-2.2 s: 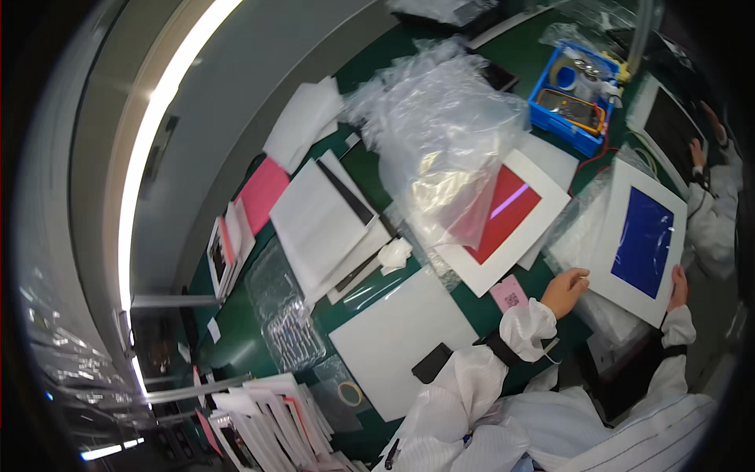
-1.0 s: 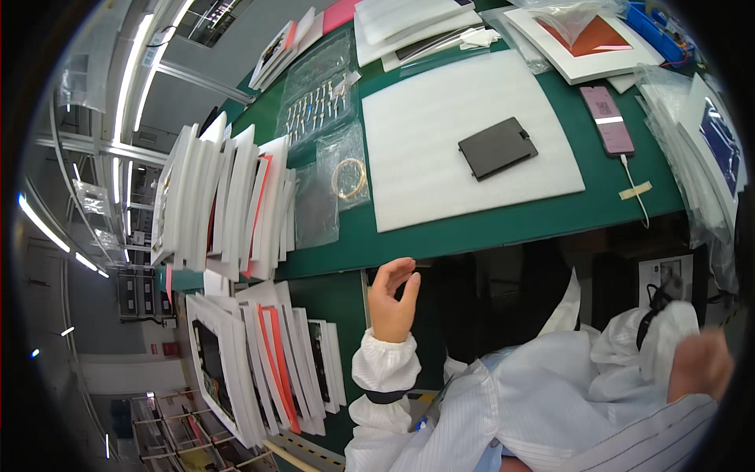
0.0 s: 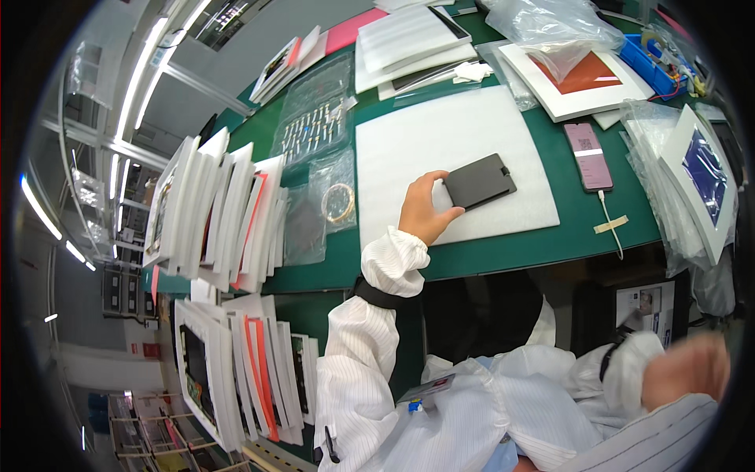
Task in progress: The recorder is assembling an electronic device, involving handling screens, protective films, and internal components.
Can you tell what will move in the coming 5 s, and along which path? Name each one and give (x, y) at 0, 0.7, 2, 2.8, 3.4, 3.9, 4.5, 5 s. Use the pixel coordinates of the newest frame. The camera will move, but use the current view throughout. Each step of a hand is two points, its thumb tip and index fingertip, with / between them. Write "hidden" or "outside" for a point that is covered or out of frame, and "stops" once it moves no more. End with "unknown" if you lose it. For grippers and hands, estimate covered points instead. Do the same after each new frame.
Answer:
small black cover plate: (479, 182) (492, 185) (511, 183) (517, 186) (506, 199) (486, 232) (454, 224) (460, 203)
clear plastic bag: (304, 224) (304, 224) (364, 218) (405, 208) (392, 207) (399, 208) (406, 211) (432, 199)
left hand: (457, 207)/(446, 178) (486, 212)/(460, 166) (373, 252)/(378, 241) (385, 246)/(392, 242) (428, 219)/(421, 207) (429, 223)/(425, 214) (438, 234)/(437, 222) (425, 235)/(423, 221)

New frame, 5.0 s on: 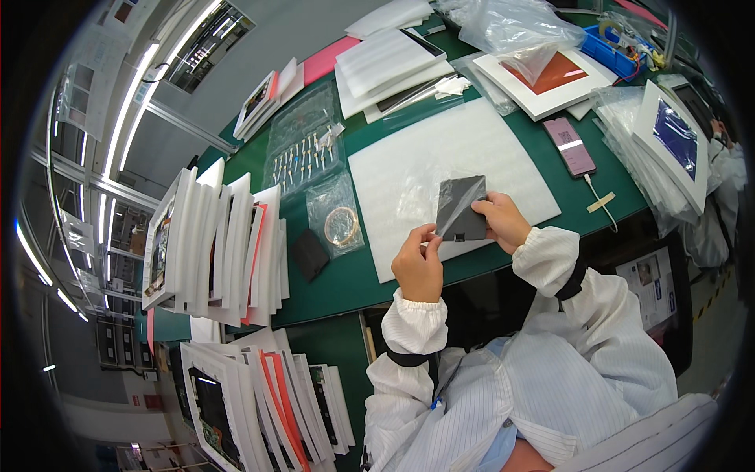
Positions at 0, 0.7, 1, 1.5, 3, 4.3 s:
small black cover plate: (461, 209) (438, 200) (442, 180) (431, 186) hidden hidden
clear plastic bag: (439, 206) (447, 197) (456, 191) (447, 195) (578, 16) hidden
left hand: (435, 242)/(432, 229) (484, 221)/(487, 219) (490, 244)/(494, 240) (430, 208)/(439, 195) (424, 201)/(419, 204) (400, 197)/(402, 214)
right hand: (472, 206)/(465, 209) (469, 207)/(456, 201) (502, 255)/(497, 248) (448, 190)/(436, 192) (581, 10)/(589, 12) (552, 24)/(559, 19)

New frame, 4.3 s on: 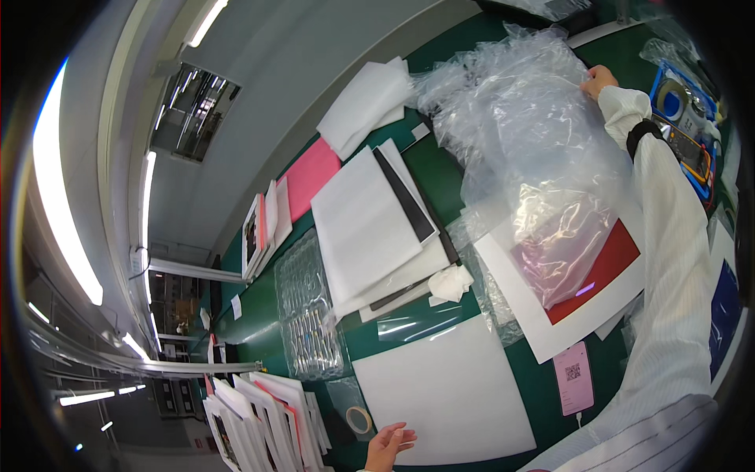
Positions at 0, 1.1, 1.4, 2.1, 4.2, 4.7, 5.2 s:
white frame with black back: (403, 196) (403, 188) (390, 188) (371, 178) (453, 424) (451, 421) (431, 422)
white foam sheet: (362, 228) (367, 223) (358, 225) (345, 224) (368, 258) stops
left hand: (396, 428)/(403, 422) (389, 317)/(376, 310) (391, 318)/(378, 312) (392, 318)/(384, 313) (442, 462)/(444, 458) (433, 465)/(444, 460) (422, 467)/(433, 462)
right hand: (582, 82)/(590, 67) (429, 210)/(453, 204) (416, 206)/(439, 206) (391, 175)/(398, 178) unknown

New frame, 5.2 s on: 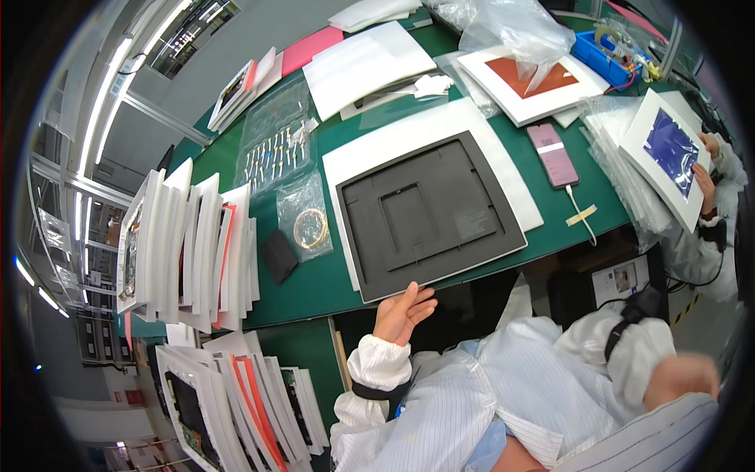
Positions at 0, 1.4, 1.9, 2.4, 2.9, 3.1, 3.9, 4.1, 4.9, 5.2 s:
white frame with black back: (429, 216) (456, 208) (456, 208) (456, 208) (456, 208) (456, 208) (458, 202) (451, 199) (383, 73) (385, 83)
white frame with red screen and black back: (530, 76) (530, 76) (530, 76) (530, 76) (530, 76) (530, 76) (572, 81) (569, 79) (583, 72) (602, 65)

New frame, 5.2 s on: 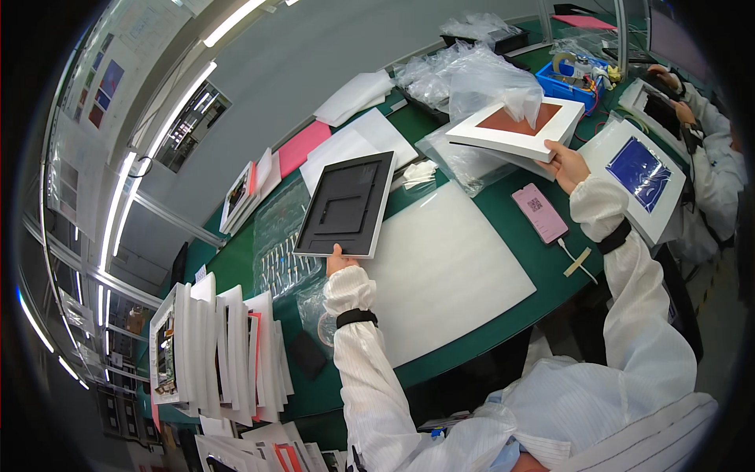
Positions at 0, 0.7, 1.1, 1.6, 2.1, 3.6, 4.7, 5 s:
white frame with red screen and black back: (518, 122) (480, 207) (411, 297) (449, 320) (442, 325) stops
left hand: (333, 244)/(335, 244) (469, 278)/(463, 260) (345, 332)/(373, 297) (396, 366)/(392, 342) (462, 384)/(452, 373) (463, 378)/(453, 363) unknown
right hand: (548, 140)/(544, 143) (599, 209)/(574, 197) (524, 288)/(506, 276) (539, 311)/(526, 310) (470, 353)/(464, 342) (458, 347)/(460, 338) stops

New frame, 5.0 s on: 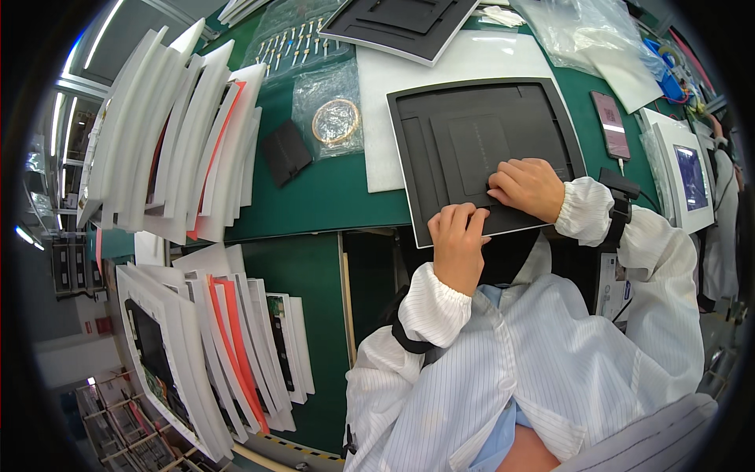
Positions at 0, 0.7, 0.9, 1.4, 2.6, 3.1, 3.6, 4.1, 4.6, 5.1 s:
white frame with red screen and black back: (485, 158) (484, 160) (494, 166) (488, 162) (491, 160) (492, 145) (485, 143) (487, 145) (487, 144) (501, 136)
small black cover plate: (480, 155) (467, 106) (495, 80) (545, 107) (531, 54) stops
left hand: (484, 236)/(486, 212) (483, 240)/(484, 216) (433, 200)/(421, 179) (387, 182)/(371, 158) (417, 220)/(395, 200) (404, 206)/(384, 183) (392, 189)/(367, 167) (396, 182)/(379, 160) (398, 179)/(383, 158) (460, 213)/(432, 164)
right hand: (494, 192)/(501, 183) (478, 110)/(481, 97) (514, 58)/(511, 55) (573, 100)/(558, 105) (576, 183)/(580, 166) (577, 178)/(577, 158) (568, 158)/(573, 140) (556, 143)/(567, 124) (551, 131)/(560, 129) (566, 104)/(573, 101)

